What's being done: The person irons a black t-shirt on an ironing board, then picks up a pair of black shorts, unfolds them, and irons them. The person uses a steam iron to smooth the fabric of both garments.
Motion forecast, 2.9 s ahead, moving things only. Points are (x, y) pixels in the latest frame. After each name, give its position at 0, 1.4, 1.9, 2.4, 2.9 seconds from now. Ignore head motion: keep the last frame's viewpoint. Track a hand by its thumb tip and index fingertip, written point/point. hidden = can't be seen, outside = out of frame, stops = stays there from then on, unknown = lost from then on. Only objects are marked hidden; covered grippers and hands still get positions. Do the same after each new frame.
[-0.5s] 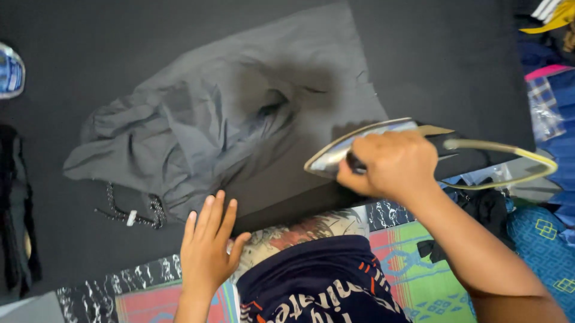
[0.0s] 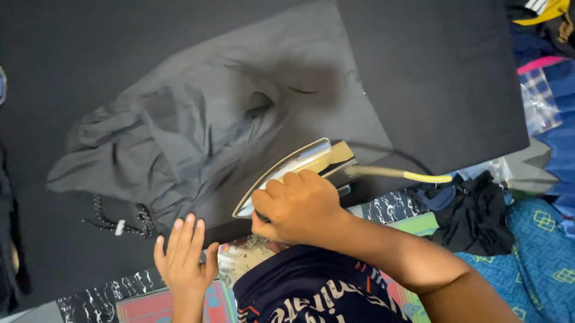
steam iron: (295, 184) (365, 147) (303, 174) (359, 154) (322, 168)
left hand: (215, 244)/(202, 223) (215, 232)/(203, 213) (209, 233)/(198, 213) (212, 241)/(200, 220) (211, 240)/(199, 220)
right hand: (260, 207)/(277, 207) (335, 151)/(358, 155) (268, 193)/(288, 188) (330, 159)/(353, 162) (289, 187)/(308, 185)

